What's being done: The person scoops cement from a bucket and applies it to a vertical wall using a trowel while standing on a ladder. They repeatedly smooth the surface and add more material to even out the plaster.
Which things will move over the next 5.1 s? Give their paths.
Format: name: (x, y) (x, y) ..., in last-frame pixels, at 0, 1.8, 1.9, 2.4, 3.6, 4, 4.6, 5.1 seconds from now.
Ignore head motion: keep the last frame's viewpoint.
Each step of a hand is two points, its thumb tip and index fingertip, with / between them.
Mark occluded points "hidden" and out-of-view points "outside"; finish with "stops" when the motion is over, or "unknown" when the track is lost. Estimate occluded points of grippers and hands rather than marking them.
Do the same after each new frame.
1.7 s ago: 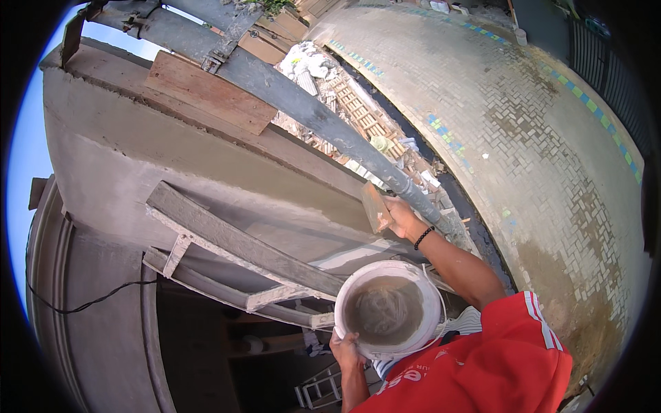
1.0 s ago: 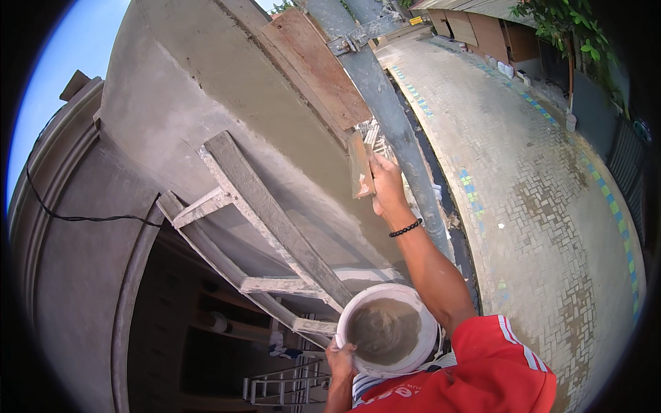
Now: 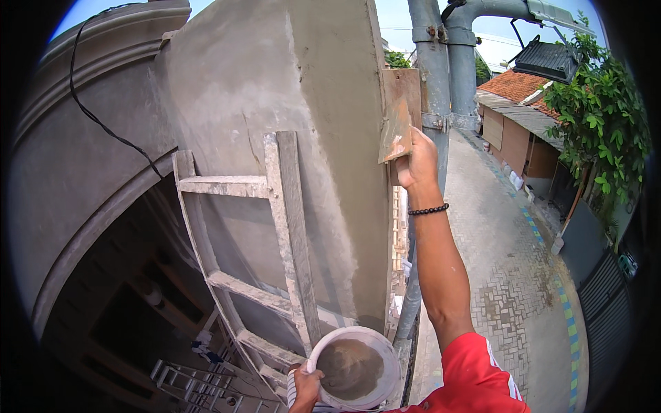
white cement bucket: (354, 369) (367, 358) (367, 358) (372, 355) (375, 367) (374, 372) (366, 377) (369, 380)
small wooden trowel: (396, 132) (388, 17) (388, 12) (353, 14) (324, 38) (344, 139) (362, 195) (381, 269)
left hand: (321, 375)/(320, 363) (334, 372)/(335, 364) (335, 372)/(335, 365) (341, 372)/(340, 364) (345, 373)/(345, 364) (348, 376)/(348, 361) (342, 383)/(341, 372) (348, 385)/(347, 377)
right hand: (407, 122)/(395, 121) (410, 22)/(405, 10) (410, 20)/(405, 7) (360, 17)/(354, 2) (328, 40)/(317, 23) (357, 136)/(347, 128) (377, 202)/(366, 189) (392, 279)/(379, 269)

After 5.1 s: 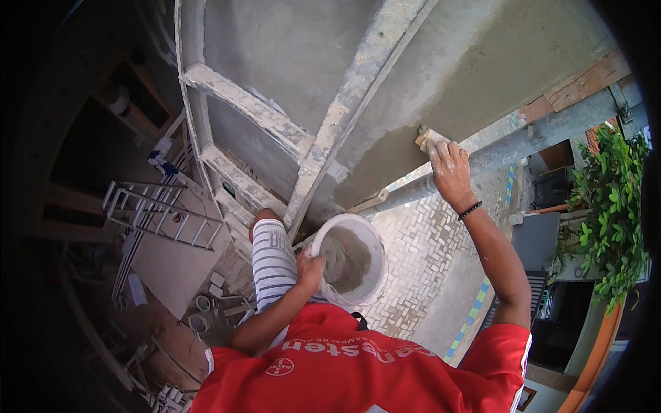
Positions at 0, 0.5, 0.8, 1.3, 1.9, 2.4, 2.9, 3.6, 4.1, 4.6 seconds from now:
white cement bucket: (348, 260) (358, 249) (371, 242) (388, 233) (401, 228) (399, 242) (399, 255) (387, 243) (386, 243) (391, 241)
small wooden trowel: (432, 142) (421, 230) (399, 238) (388, 225) (392, 199) (363, 217) (362, 248) (403, 263) (443, 243) (429, 238)
left hand: (323, 258)/(325, 246) (323, 253)/(326, 233) (334, 249)/(336, 228) (350, 253)/(353, 231) (363, 237)/(375, 204) (365, 227)/(382, 203) (371, 235)/(387, 217) (358, 235)/(367, 211) (360, 235)/(366, 217) (369, 221)/(370, 206)
right hand: (438, 161)/(431, 142) (427, 228)/(421, 213) (399, 235)/(400, 226) (394, 215)/(388, 216) (390, 192)/(390, 185) (359, 220)/(362, 216) (365, 247)/(367, 242) (414, 257)/(404, 245) (455, 248)/(444, 235) (447, 245)/(435, 237)

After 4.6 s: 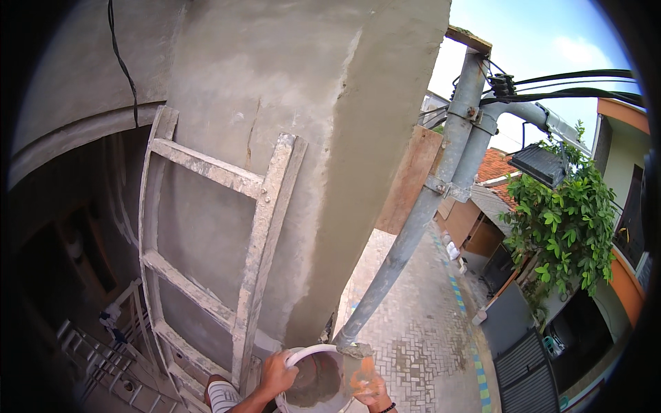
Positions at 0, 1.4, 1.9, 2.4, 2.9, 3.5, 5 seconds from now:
white cement bucket: (318, 379) outside outside outside outside outside outside
small wooden trowel: (356, 371) (367, 406) outside outside outside outside outside
left hand: (294, 368)/(293, 357) outside outside outside outside outside (242, 354)/(219, 343)
right hand: (375, 370)/(361, 368) (379, 406)/(362, 398) outside outside outside outside outside/(348, 412)

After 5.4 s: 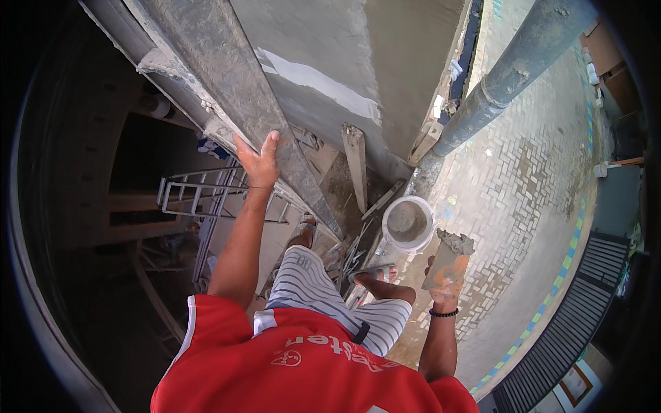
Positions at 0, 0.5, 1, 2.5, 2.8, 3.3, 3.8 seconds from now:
small wooden trowel: (448, 263) (423, 225) (423, 120) (426, 68) (490, 86) (406, 56) (549, 55)
left hand: (275, 129)/(244, 121) (264, 134)/(229, 119) (273, 137)/(244, 103) (281, 160)/(268, 129) (279, 162)/(267, 131) (276, 133)/(255, 94) (276, 136)/(259, 98)
right hand: (458, 266)/(443, 253) (438, 229)/(429, 214) (433, 134)/(424, 121) (441, 82)/(427, 68) (484, 96)/(490, 84) (427, 70)/(410, 60) (549, 55)/(574, 42)

